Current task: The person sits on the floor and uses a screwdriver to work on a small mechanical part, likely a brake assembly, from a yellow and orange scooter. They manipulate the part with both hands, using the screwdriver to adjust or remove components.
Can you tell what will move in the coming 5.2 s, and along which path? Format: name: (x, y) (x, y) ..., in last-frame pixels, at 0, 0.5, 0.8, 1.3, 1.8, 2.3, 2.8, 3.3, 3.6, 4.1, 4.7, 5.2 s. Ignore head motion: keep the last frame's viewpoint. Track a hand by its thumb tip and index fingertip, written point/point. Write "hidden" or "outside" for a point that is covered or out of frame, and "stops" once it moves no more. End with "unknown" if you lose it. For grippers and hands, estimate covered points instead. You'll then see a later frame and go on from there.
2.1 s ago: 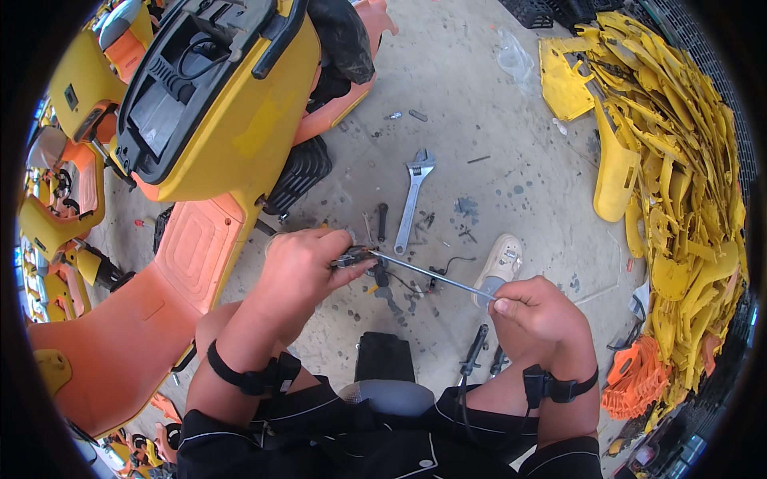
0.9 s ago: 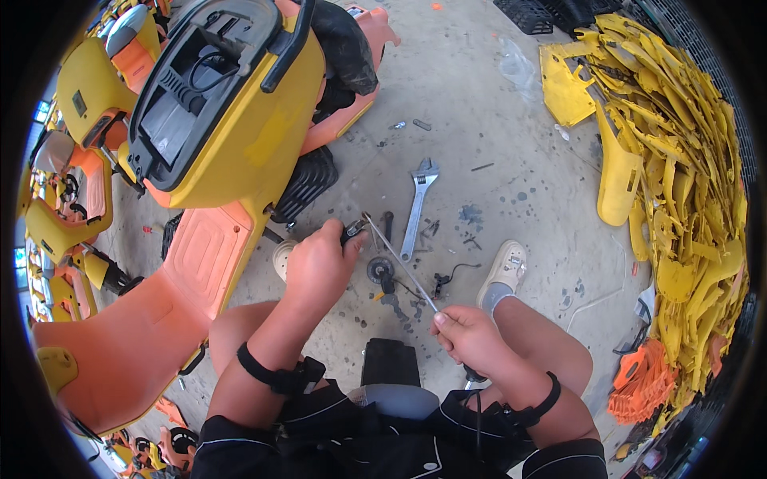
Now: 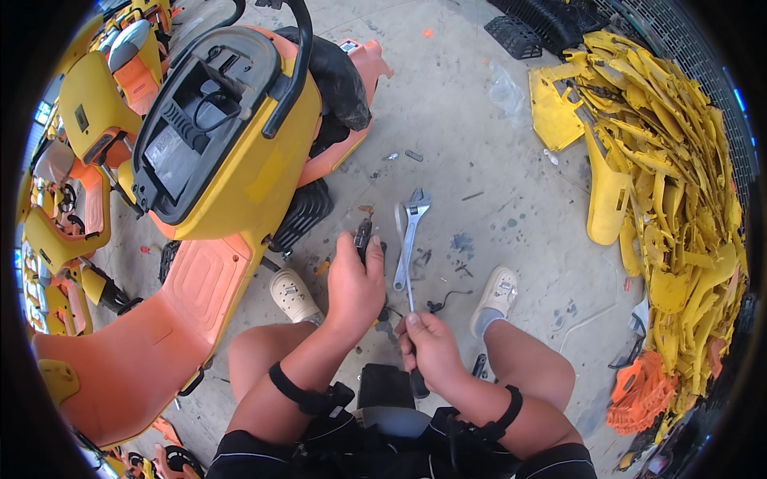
long flathead screwdriver with black handle: (411, 302) (461, 227) (455, 223) (460, 213) (452, 223) (468, 221) (553, 227) (520, 226) (439, 197) (477, 269) (463, 234) (450, 204)
black brake lever assembly: (363, 237) (406, 261) (412, 265) (417, 271) (412, 268) (404, 252) (411, 249) (380, 227) (400, 225) (396, 214) (391, 201) (393, 204)
left hand: (376, 241)/(363, 244) (395, 273)/(398, 248) (396, 273)/(406, 248) (393, 278)/(413, 252) (408, 276)/(417, 252) (423, 265)/(427, 258) (426, 262)/(424, 262) (398, 235)/(397, 231) (401, 243)/(393, 227) (391, 231)/(387, 221) (381, 220)/(381, 214) (386, 224)/(393, 214)
right hand: (409, 315)/(399, 332) (451, 242)/(433, 245) (442, 255)/(424, 244) (438, 264)/(433, 252) (440, 266)/(439, 260) (452, 253)/(451, 252) (539, 215)/(532, 228) (504, 222)/(504, 206) (445, 252)/(445, 226) (452, 272)/(455, 258) (447, 263)/(451, 254) (450, 246)/(452, 258)

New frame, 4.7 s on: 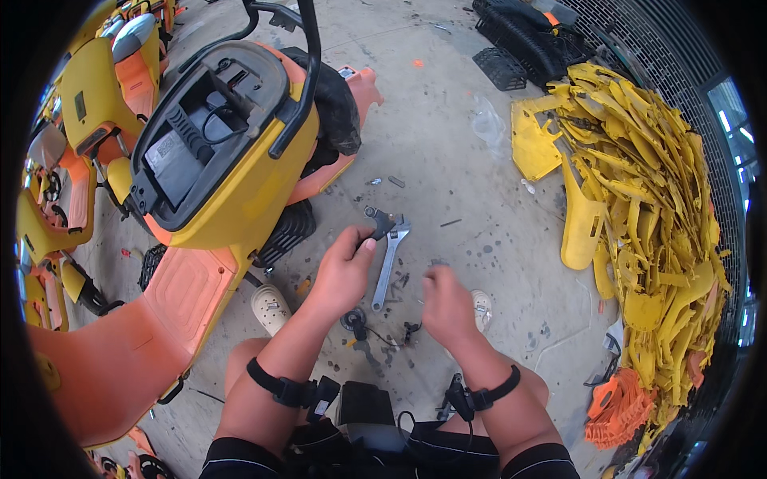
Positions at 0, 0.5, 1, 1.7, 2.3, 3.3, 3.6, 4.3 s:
long flathead screwdriver with black handle: (442, 258) (431, 230) (424, 226) (404, 251) (402, 270) (395, 279) (390, 309) (374, 319)
black brake lever assembly: (378, 225) (380, 228) (369, 235) (346, 239) (346, 249) (358, 244) (385, 260) (404, 262)
left hand: (367, 243)/(368, 237) (373, 247)/(379, 237) (371, 249)/(362, 229) (348, 252)/(337, 236) (350, 262)/(340, 249) (362, 260)/(351, 243) (386, 273)/(379, 250) (403, 277)/(399, 257)
right hand: (427, 285)/(431, 276) (431, 268)/(432, 280) (422, 267)/(417, 273) (420, 280)/(422, 267) (418, 288)/(419, 273) (409, 297)/(408, 288) (387, 318)/(386, 315) (368, 320)/(367, 305)

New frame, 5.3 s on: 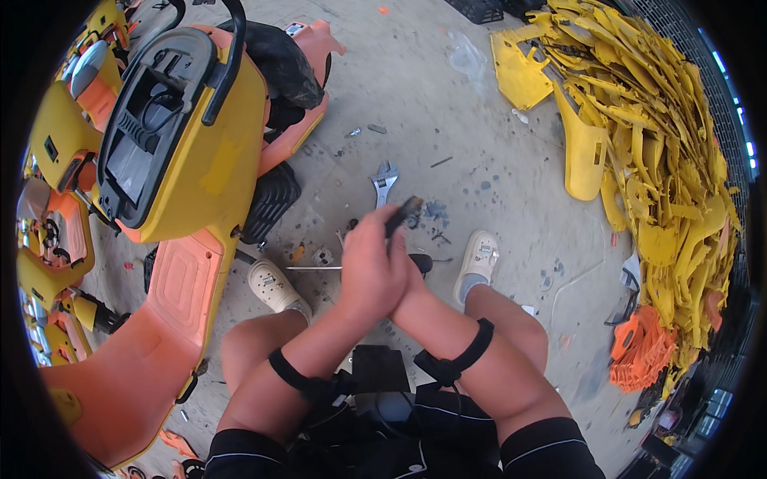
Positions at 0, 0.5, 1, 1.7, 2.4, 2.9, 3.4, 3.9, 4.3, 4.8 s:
long flathead screwdriver with black handle: (357, 267) (365, 252) (361, 249) (356, 248) (339, 265) (385, 265) (362, 278) (367, 272) (372, 274) (419, 143)
black brake lever assembly: (401, 214) (367, 188) (382, 182) (402, 196) (303, 168) (349, 199) (440, 375) (390, 399) (416, 325) (367, 259)
left hand: (399, 232)/(391, 207) (366, 206)/(354, 183) (379, 203)/(372, 180) (394, 214)/(391, 187) (312, 178)/(302, 167) (352, 216)/(343, 190) (481, 430)/(468, 419) (456, 439)/(466, 420) (371, 343)/(388, 311) (349, 272)/(356, 256)
right hand: (370, 263)/(365, 242) (372, 266)/(370, 253) (360, 263)/(362, 247) (360, 258)/(356, 240) (358, 277)/(348, 266) (382, 276)/(378, 272) (389, 286)/(381, 279) (388, 283)/(380, 276) (377, 283)/(374, 280) (424, 180)/(427, 166)

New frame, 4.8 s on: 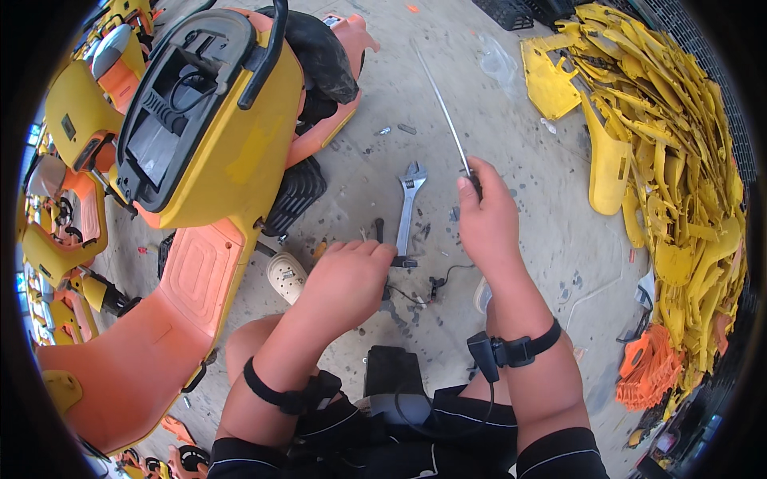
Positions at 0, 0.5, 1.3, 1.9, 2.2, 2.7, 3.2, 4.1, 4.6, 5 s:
long flathead screwdriver with black handle: (459, 146) (328, 223) (354, 220) (358, 228) (341, 231) (355, 221) (406, 201) (404, 180) (410, 171) (412, 168)
black brake lever assembly: (399, 261) hidden hidden hidden hidden hidden (453, 320) (486, 453) (507, 461) (526, 446)
left hand: (379, 273)/(387, 257) (433, 295)/(442, 242) (409, 296)/(420, 276) (404, 299)/(420, 277) (422, 293)/(436, 270) (419, 288)/(429, 267) (429, 335)/(433, 318) (479, 432)/(490, 428) (495, 445)/(501, 441) (508, 428)/(507, 432)
right hand: (462, 183)/(465, 170) (366, 233)/(359, 219) (380, 231)/(368, 217) (384, 246)/(372, 228) (373, 250)/(357, 229) (386, 252)/(373, 221) (434, 221)/(423, 201) (429, 200)/(423, 189) (432, 192)/(425, 177) (439, 195)/(434, 178)

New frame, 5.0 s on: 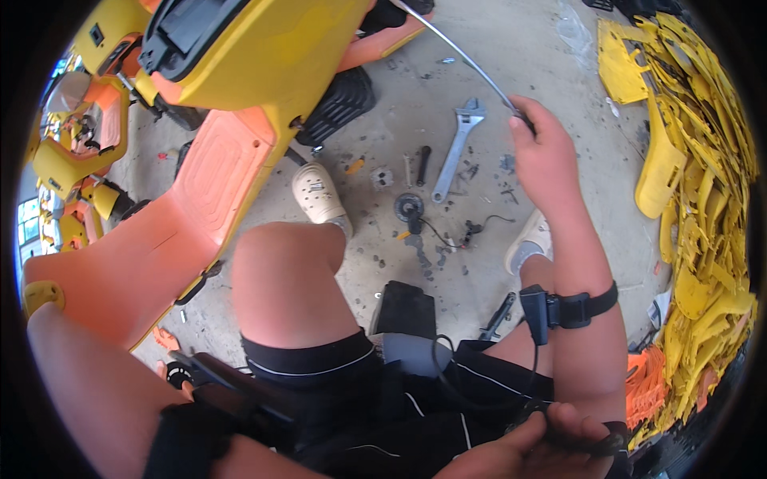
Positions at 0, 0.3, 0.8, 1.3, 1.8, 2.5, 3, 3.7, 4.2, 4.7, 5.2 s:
long flathead screwdriver with black handle: (491, 84) (497, 90) (471, 82) (383, 193) (371, 185) (421, 151) (413, 158) (433, 135) (438, 141) (412, 143) (411, 159)
black brake lever assembly: (567, 436) (577, 394) (457, 246) (478, 250) (495, 253) hidden hidden hidden hidden hidden hidden
left hand: (549, 410)/(554, 415) (531, 369)/(533, 359) (465, 271)/(466, 261) (483, 243)/(481, 231) (486, 251)/(486, 236) (475, 239)/(494, 218) (478, 239)/(489, 214) (470, 228)/(492, 207) (488, 237)/(507, 214) (501, 213)/(509, 167) (485, 216)/(497, 188)
right hand: (517, 120)/(513, 103) (516, 125)/(511, 105) (508, 120)/(503, 96) (411, 209)/(392, 190) (407, 206)/(386, 180) (452, 182)/(437, 156) (444, 185)/(426, 162) (445, 167)/(445, 160) (450, 158)/(457, 159) (420, 156)/(428, 152) (418, 176)/(433, 175)

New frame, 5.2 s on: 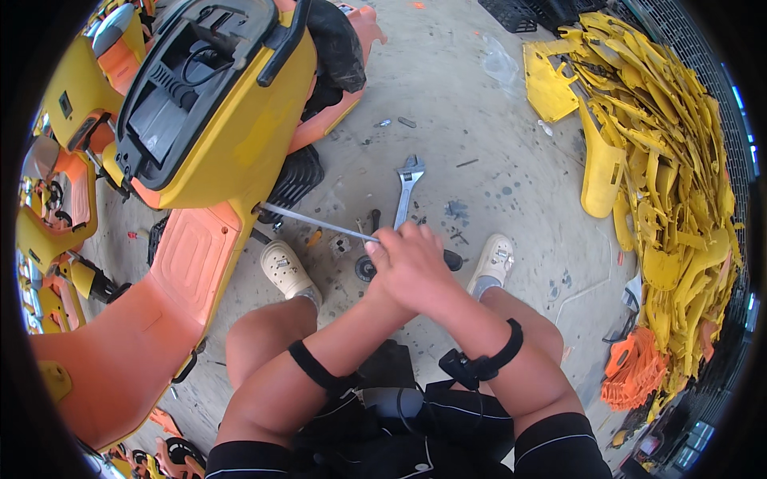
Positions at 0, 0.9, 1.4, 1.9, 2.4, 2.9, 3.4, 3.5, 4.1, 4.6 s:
long flathead screwdriver with black handle: (362, 236) (377, 215) (385, 243) (350, 231) (371, 263) (353, 232) (363, 257) (373, 243) (511, 193) (510, 228)
black brake lever assembly: hidden hidden (384, 282) (380, 272) (376, 261) (356, 245) (376, 233) (380, 230) (413, 211) (420, 188)
left hand: (434, 269)/(441, 243) (426, 274)/(427, 253) (439, 301)/(450, 281) (419, 258)/(423, 238) (440, 300)/(448, 286) (405, 265)/(410, 252) (436, 289)/(444, 273) (435, 294)/(444, 279) (390, 229)/(398, 208) (412, 206)/(406, 190)
right hand: (370, 250)/(382, 245) (376, 243)/(394, 225) (383, 258)/(397, 246) (352, 245)/(371, 229) (369, 274)/(383, 263) (357, 240)/(371, 235) (360, 271)/(377, 261) (376, 253)/(390, 246) (500, 182)/(493, 173) (504, 214)/(495, 197)

